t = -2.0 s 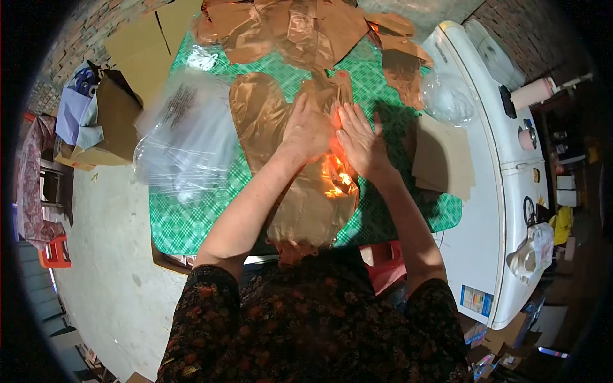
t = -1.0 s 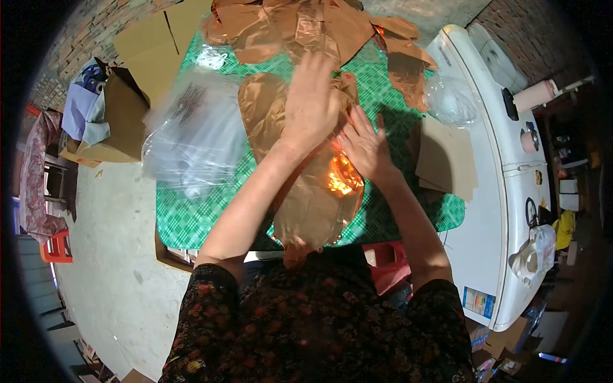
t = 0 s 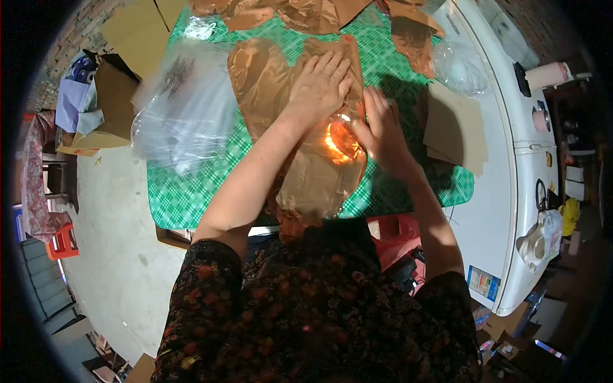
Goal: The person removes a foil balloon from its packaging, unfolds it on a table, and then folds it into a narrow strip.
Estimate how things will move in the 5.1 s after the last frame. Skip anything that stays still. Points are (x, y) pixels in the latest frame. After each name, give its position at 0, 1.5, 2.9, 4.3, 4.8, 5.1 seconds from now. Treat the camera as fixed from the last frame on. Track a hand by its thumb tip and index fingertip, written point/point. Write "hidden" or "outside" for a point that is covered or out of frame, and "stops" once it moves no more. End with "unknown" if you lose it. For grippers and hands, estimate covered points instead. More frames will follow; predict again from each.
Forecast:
left hand: (349, 82)/(346, 58) (349, 83)/(346, 60) (348, 83)/(346, 59) (343, 106)/(343, 80) stops
right hand: (353, 128)/(361, 104) (376, 143)/(373, 128) (351, 118)/(355, 94) (351, 118)/(355, 93) (362, 171)/(362, 169) (359, 92)/(360, 76)

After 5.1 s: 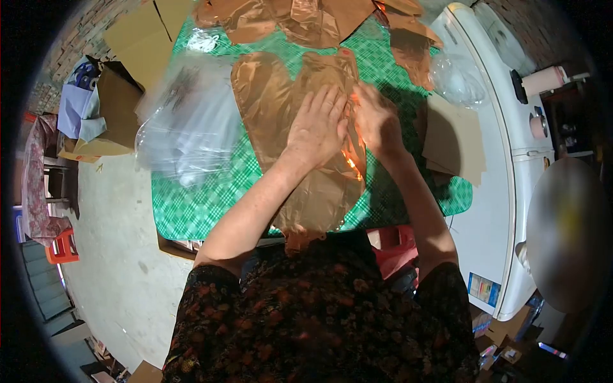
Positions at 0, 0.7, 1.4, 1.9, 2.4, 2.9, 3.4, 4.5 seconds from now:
left hand: (345, 121)/(343, 94) (344, 120)/(344, 94) (343, 121)/(342, 94) (334, 112)/(331, 84) (239, 80)/(223, 75) (252, 41)/(264, 48) (283, 129)/(282, 106) (295, 180)/(279, 144)
right hand: (360, 107)/(360, 90) (364, 167)/(363, 152) (353, 125)/(359, 101) (335, 98)/(336, 81) (322, 110)/(327, 87) (322, 112)/(325, 90) (323, 113)/(324, 96) (328, 112)/(324, 91)

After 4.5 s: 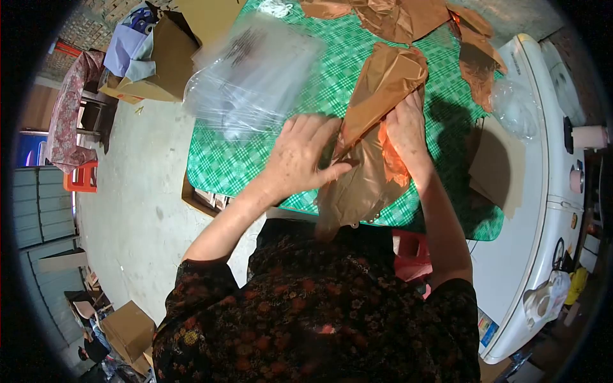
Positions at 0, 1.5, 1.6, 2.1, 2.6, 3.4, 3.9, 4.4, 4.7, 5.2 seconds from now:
left hand: (346, 160)/(339, 121) (381, 120)/(381, 85) (381, 122)/(381, 86) unknown

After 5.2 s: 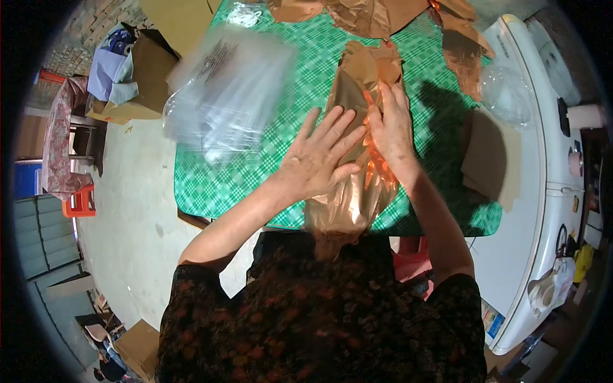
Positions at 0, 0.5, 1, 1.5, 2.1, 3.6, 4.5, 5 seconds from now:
left hand: (359, 169)/(362, 125) (365, 142)/(365, 103) (366, 142)/(365, 104) (368, 144)/(368, 105) (369, 145)/(369, 105) (368, 147)/(365, 98) (371, 147)/(373, 110) unknown
right hand: (375, 106)/(381, 82) (377, 105)/(384, 82) (373, 83)/(365, 64) (376, 60)/(369, 46) (394, 61)/(392, 56) (371, 44)/(372, 36) (388, 60)/(384, 48) (370, 103)/(382, 71)

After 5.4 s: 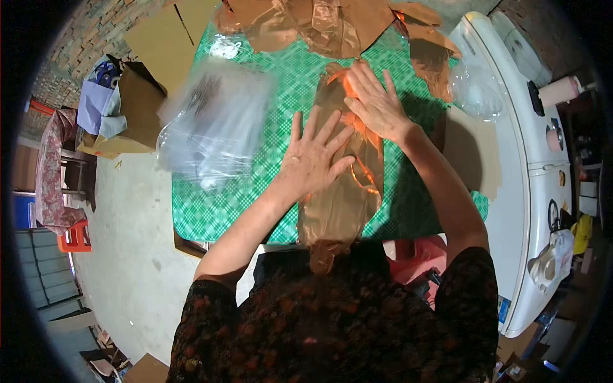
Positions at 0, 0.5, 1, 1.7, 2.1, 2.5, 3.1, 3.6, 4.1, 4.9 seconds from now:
right hand: (347, 101)/(351, 71) (376, 115)/(381, 84) (375, 195)/(380, 159) (382, 197)/(394, 163) (382, 206)/(395, 178) (371, 213)/(388, 183) (367, 210)/(380, 178) (367, 210)/(369, 182) (375, 205)/(368, 180) (370, 206)/(368, 182)

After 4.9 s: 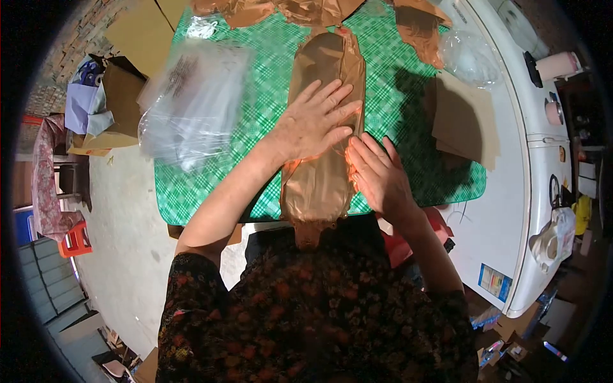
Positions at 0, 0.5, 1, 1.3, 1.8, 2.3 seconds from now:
right hand: (357, 176)/(353, 151) (348, 209)/(347, 183) (371, 138)/(368, 116) (366, 91)/(360, 69) (361, 85)/(351, 65) (364, 94)/(357, 72)

